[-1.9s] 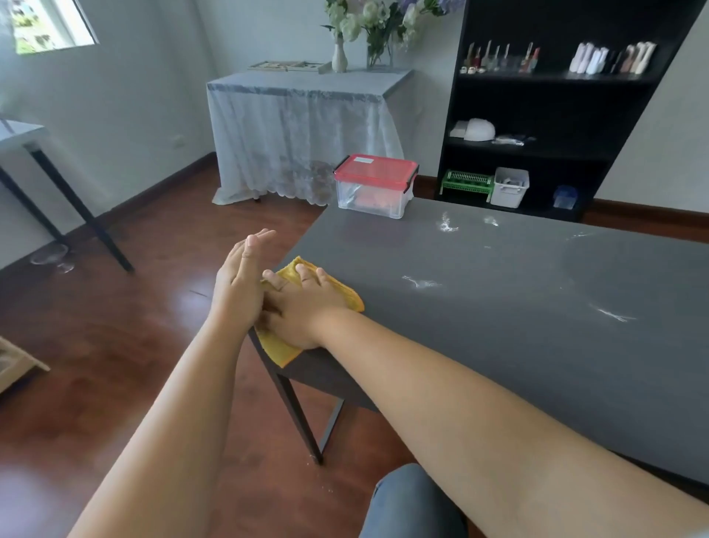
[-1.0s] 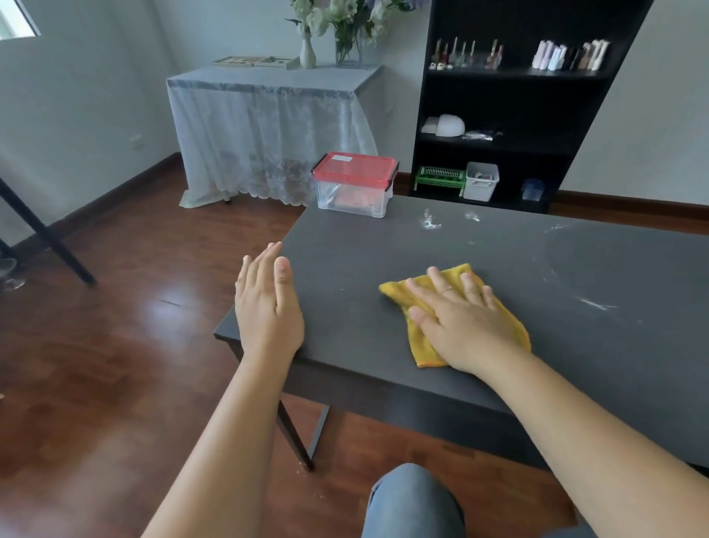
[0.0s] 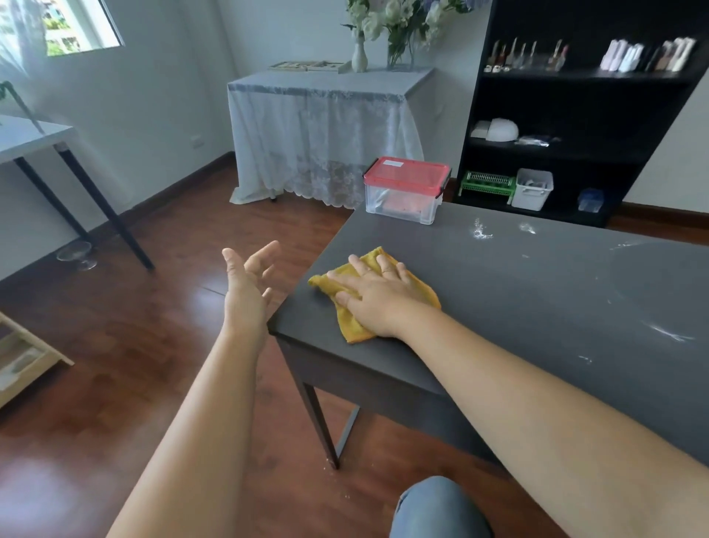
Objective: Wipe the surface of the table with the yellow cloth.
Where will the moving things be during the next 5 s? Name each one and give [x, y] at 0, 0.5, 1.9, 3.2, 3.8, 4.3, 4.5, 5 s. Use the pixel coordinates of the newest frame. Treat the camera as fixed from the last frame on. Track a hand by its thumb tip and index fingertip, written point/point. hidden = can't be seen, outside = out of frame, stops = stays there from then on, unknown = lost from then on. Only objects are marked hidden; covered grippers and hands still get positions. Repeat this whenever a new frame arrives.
yellow cloth: [374, 294] [330, 286] [531, 326] [675, 265] [562, 286] outside outside [556, 384]
left hand: [229, 251]/[282, 243] [281, 237]/[305, 238] [482, 312]/[464, 287] [489, 317]/[456, 279] [486, 318]/[454, 283] [484, 320]/[455, 286] [483, 321]/[454, 287] [488, 317]/[471, 289]
right hand: [338, 289]/[328, 271] [289, 285]/[282, 266] [482, 312]/[465, 288] [644, 244]/[645, 232] [528, 264]/[536, 248] [688, 335]/[675, 307] outside [510, 355]/[517, 320]

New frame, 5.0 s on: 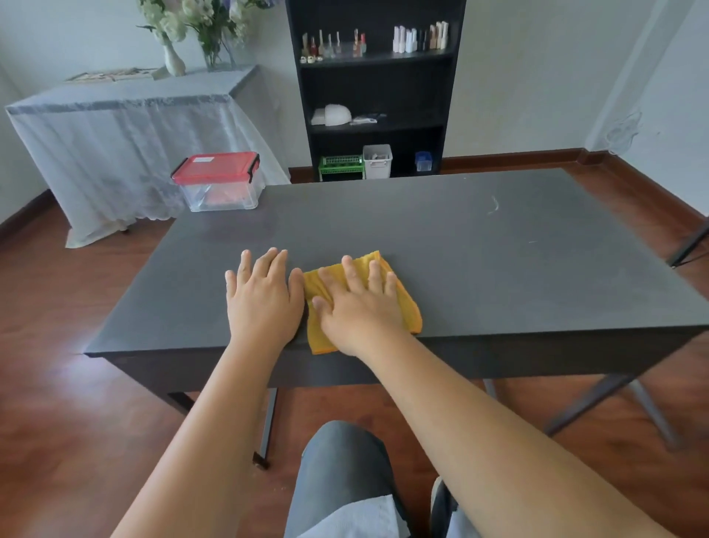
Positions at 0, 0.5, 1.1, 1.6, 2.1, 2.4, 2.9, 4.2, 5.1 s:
yellow cloth: [359, 303] [568, 294] [367, 276] [303, 205] [393, 187] [492, 185] [394, 221] [418, 291] [615, 287]
left hand: [293, 269]/[280, 252] [349, 268]/[334, 248] [335, 263]/[327, 245] [282, 246]/[268, 234] [289, 255]/[283, 249] [289, 255]/[282, 251] [289, 254]/[283, 253] [349, 273]/[338, 258] [417, 269]/[404, 253]
right hand: [316, 293]/[323, 265] [529, 279]/[528, 253] [325, 278]/[313, 254] [277, 200]/[274, 191] [371, 174]/[373, 171] [470, 175]/[477, 168] [365, 211]/[367, 198] [385, 277]/[392, 254] [579, 263]/[586, 244]

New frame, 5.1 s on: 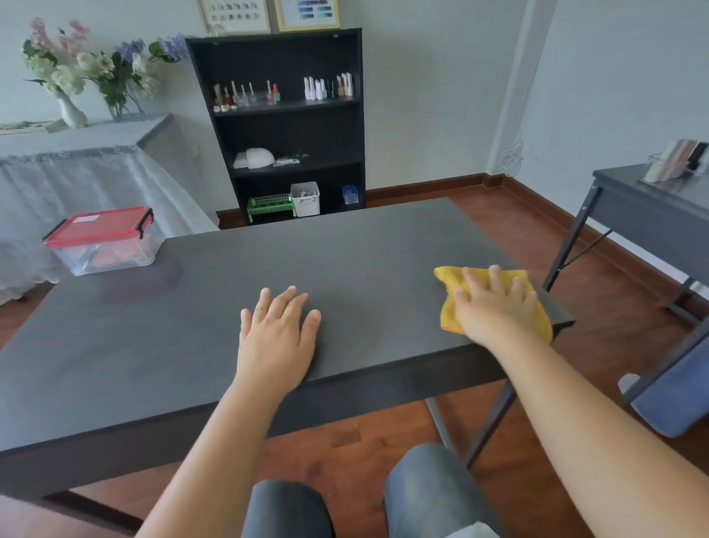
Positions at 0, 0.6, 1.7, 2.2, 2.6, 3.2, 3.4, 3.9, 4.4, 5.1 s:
yellow cloth: [493, 303] [299, 285] [450, 220] [337, 268] [449, 247] [456, 263] [433, 234] [436, 212] [473, 247] [475, 326]
left hand: [311, 311]/[303, 295] [278, 295]/[263, 279] [299, 311]/[284, 288] [294, 316]/[281, 298] [295, 315]/[283, 297] [302, 318]/[289, 298] [304, 314]/[290, 294] [307, 313]/[293, 292] [302, 316]/[289, 295] [288, 310]/[278, 289]
right hand: [461, 285]/[467, 267] [271, 286]/[261, 269] [438, 212]/[445, 204] [310, 264]/[308, 247] [428, 237]/[424, 225] [432, 257]/[424, 240] [412, 228]/[408, 216] [425, 203]/[428, 196] [458, 239]/[459, 225] [445, 317]/[440, 287]

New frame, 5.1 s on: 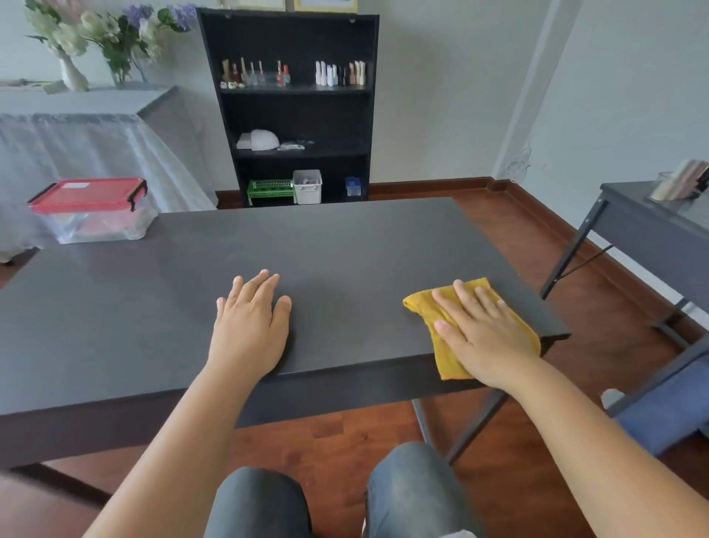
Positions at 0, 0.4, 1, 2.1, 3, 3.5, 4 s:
yellow cloth: [471, 328] [301, 350] [348, 287] [375, 278] [463, 274] [519, 318] [489, 297]
left hand: [281, 296]/[273, 274] [185, 310]/[178, 289] [180, 312]/[179, 292] [227, 314]/[220, 292] [298, 309]/[291, 286] stops
right hand: [442, 317]/[438, 285] [258, 353]/[253, 317] [317, 277]/[320, 257] [345, 263]/[350, 246] [440, 259]/[440, 242] [488, 301]/[496, 280] [455, 285]/[453, 264]

